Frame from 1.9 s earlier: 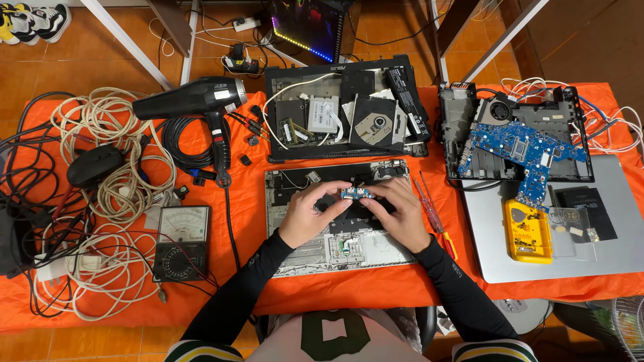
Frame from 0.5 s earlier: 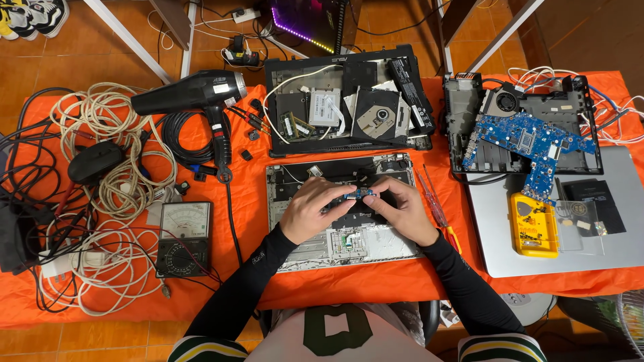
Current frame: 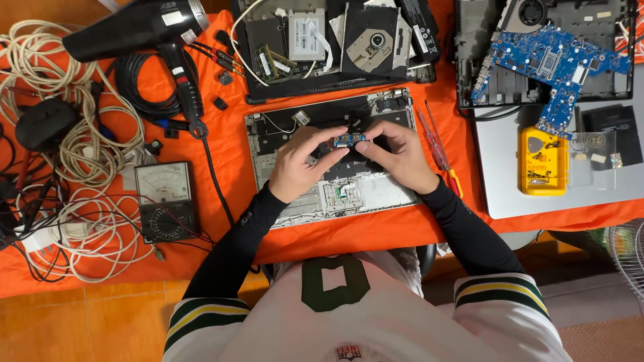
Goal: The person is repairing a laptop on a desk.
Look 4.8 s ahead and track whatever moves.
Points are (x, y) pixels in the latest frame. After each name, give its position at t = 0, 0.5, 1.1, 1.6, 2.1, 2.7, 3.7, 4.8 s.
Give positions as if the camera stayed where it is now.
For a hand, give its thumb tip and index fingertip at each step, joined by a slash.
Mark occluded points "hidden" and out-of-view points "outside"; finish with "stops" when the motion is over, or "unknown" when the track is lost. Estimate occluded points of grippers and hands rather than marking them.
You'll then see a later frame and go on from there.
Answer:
left hand: (343, 153)/(342, 128) (343, 157)/(343, 133) (341, 162)/(343, 138) (336, 161)/(341, 142) (338, 158)/(340, 143) (338, 157)/(333, 148) stops

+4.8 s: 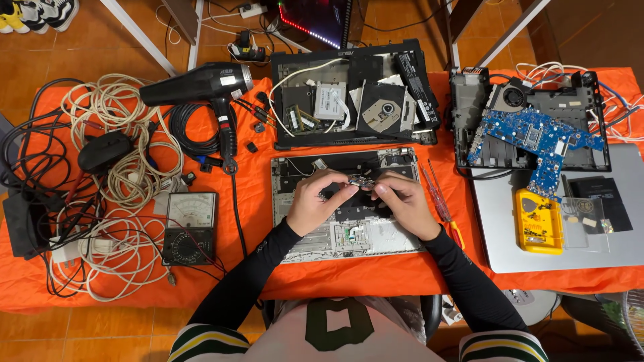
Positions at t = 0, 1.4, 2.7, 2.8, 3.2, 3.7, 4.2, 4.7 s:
left hand: (353, 189)/(347, 182) (355, 194)/(357, 171) (352, 187)/(350, 179) (352, 188)/(349, 180) (350, 189)/(345, 182) stops
right hand: (378, 188)/(371, 191) (374, 189)/(368, 190) (371, 188)/(367, 188) (371, 188)/(368, 187) (369, 188)/(371, 186) (369, 191)/(366, 188) stops

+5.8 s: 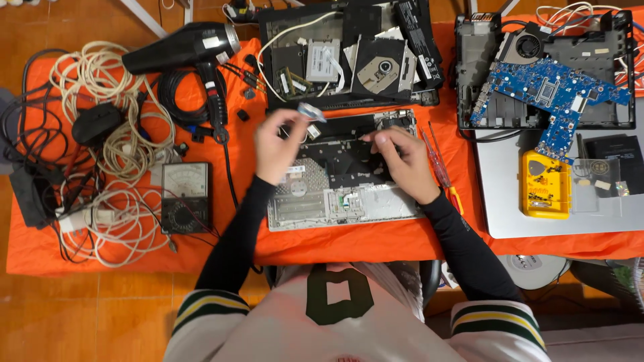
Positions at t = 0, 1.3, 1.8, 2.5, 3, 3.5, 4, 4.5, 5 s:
red multimeter probe: (79, 161) (79, 161) (79, 161) hidden hidden hidden (61, 148) (15, 128) (210, 93)
black multimeter probe: hidden hidden hidden hidden hidden hidden hidden outside (190, 166)
right hand: (379, 137)/(368, 139) (414, 98)/(397, 103) (405, 92)/(388, 96) (403, 90)/(386, 93) (399, 93)/(383, 96) (403, 86)/(398, 86) (394, 97)/(388, 95) (388, 105)/(384, 102) (373, 118)/(378, 94)

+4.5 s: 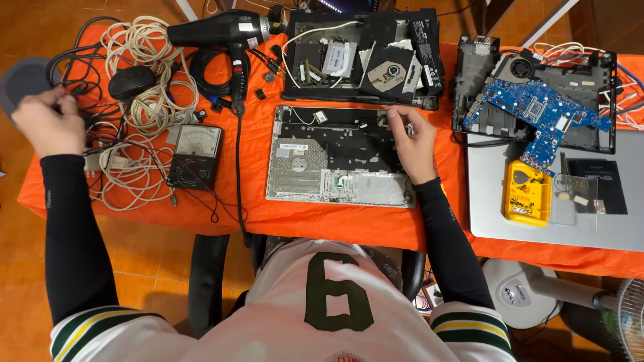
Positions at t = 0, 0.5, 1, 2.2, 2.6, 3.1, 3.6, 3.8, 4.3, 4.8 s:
red multimeter probe: (70, 93) (246, 76) (383, 122) (426, 114) (425, 157) (396, 192) (373, 192) (366, 196) (367, 200) (364, 207)
black multimeter probe: (66, 101) (233, 82) (375, 124) (315, 86) (323, 105) (318, 167) (326, 187) stops
left hand: (64, 110)/(68, 99) (240, 90)/(245, 75) (364, 130)/(381, 115) (299, 117)/(334, 82) (325, 108)/(333, 88) (327, 170)/(324, 157) (336, 191)/(333, 182) (336, 191)/(335, 184) (334, 192)/(335, 182) (332, 189)/(336, 178)
right hand: (391, 113)/(388, 112) (377, 121)/(383, 102) (373, 140)/(374, 133) (429, 118)/(431, 116) (427, 150)/(430, 144) (393, 194)/(391, 185) (371, 195)/(369, 186) (363, 196)/(359, 183) (361, 203)/(355, 190) (355, 211)/(349, 197)

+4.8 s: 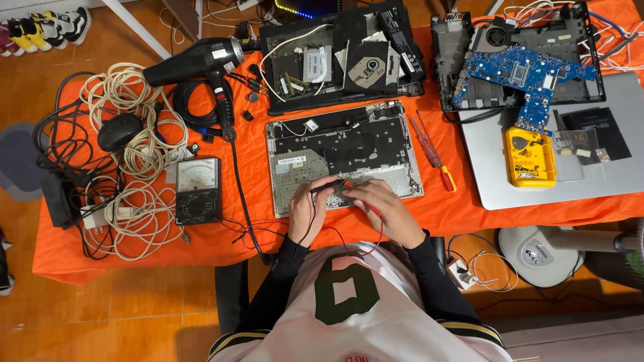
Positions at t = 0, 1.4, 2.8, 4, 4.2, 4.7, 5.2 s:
black multimeter probe: (325, 186) (330, 193) (337, 205) (329, 200) (327, 197) (326, 197) (325, 192)
left hand: (330, 188)/(331, 177) (335, 194)/(338, 184) (341, 205)/(345, 196) (335, 199)/(336, 191) (333, 197)/(334, 189) (329, 195)/(332, 190) (329, 192)/(332, 187)
right hand: (356, 205)/(347, 192) (355, 205)/(346, 194) (360, 199)/(358, 191) (359, 206)/(358, 202) (360, 205)/(359, 202) (361, 205)/(361, 202) (361, 202)/(359, 197)

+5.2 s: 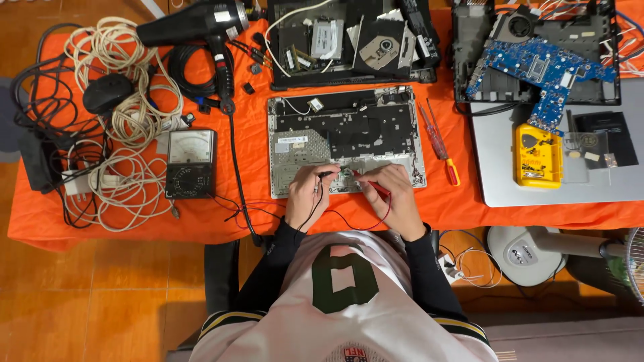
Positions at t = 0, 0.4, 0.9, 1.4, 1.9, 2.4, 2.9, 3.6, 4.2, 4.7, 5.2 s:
red multimeter probe: (372, 184) (372, 184) (372, 185) (372, 184) (372, 183) (371, 184) (372, 182) (371, 187) (370, 190) (373, 197) (374, 209)
black multimeter probe: (327, 173) (327, 173) (326, 174) (326, 173) (326, 172) (326, 173) (326, 173) (325, 177) (330, 180) (333, 184) (334, 194)
left hand: (331, 173)/(334, 168) (331, 174)/(334, 167) (331, 174)/(334, 169) (332, 172)/(335, 168) (331, 171)/(334, 167) (332, 173)/(335, 167) (331, 173)/(334, 168) (327, 177)/(332, 171) (333, 183)/(336, 175) (333, 185)/(338, 180) (334, 193)/(338, 187)
right hand: (364, 186)/(362, 180) (363, 188)/(362, 181) (363, 189)/(362, 183) (362, 187)/(361, 181) (363, 187)/(361, 181) (361, 187)/(360, 181) (364, 185)/(362, 179) (363, 186)/(359, 182) (361, 189)/(359, 186) (362, 194)/(360, 191) (362, 205)/(360, 203)

